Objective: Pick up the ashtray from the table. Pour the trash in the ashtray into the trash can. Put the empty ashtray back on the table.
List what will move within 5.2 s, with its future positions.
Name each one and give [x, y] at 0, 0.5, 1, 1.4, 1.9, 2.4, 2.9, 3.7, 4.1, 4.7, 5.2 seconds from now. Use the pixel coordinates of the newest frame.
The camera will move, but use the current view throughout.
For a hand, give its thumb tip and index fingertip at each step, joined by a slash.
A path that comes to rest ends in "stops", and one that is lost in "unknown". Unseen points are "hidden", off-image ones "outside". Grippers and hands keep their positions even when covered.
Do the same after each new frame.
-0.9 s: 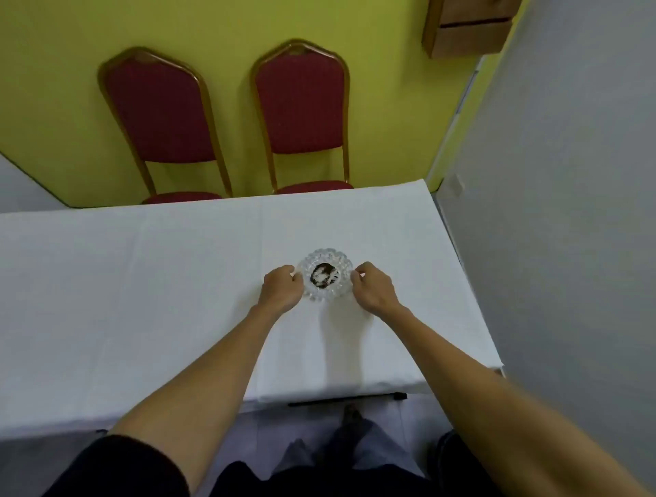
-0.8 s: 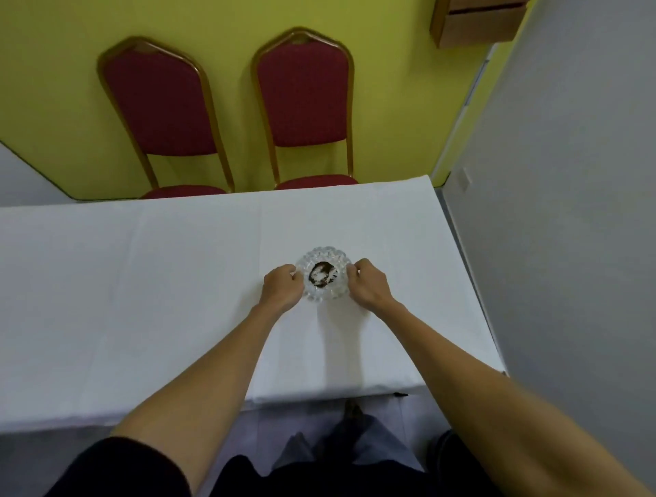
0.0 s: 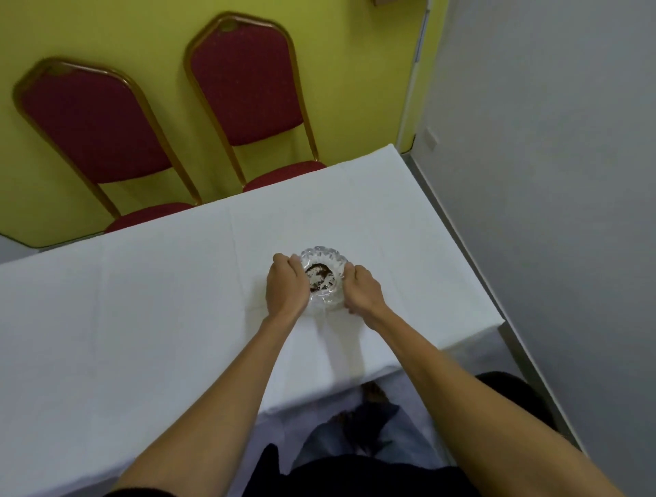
clear glass ashtray: [322, 277] [432, 317] [605, 482] [606, 488] [511, 430] [493, 422] [498, 418] [486, 411] [488, 413] [490, 414] [510, 426]
left hand: [292, 255]/[293, 269] [419, 274]/[417, 287] [617, 431]/[578, 438] [620, 447]/[589, 454] [513, 405]/[502, 409] [496, 396]/[484, 400] [485, 392]/[484, 386] [486, 401]/[486, 381] [487, 401]/[488, 385] [486, 395]/[487, 403] [502, 404]/[510, 407]
right hand: [351, 261]/[344, 283] [480, 318]/[452, 329] outside outside [534, 449]/[525, 443] [491, 443]/[496, 440] [501, 427]/[501, 429] [494, 418]/[487, 416] [497, 418]/[487, 418] [482, 426]/[487, 418] [531, 449]/[524, 437]

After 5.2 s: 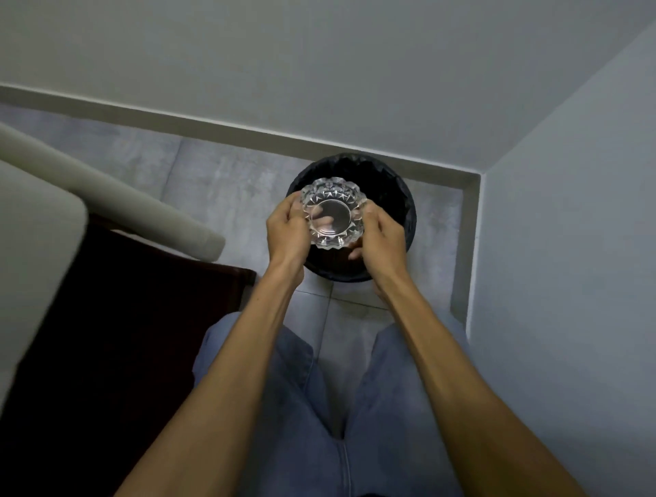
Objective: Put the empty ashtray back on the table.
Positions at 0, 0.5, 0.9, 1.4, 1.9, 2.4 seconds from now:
clear glass ashtray: [332, 213] [169, 103] hidden hidden hidden hidden
left hand: [299, 202]/[311, 195] [33, 104]/[98, 74] unknown
right hand: [369, 207]/[351, 204] outside/[257, 29] unknown

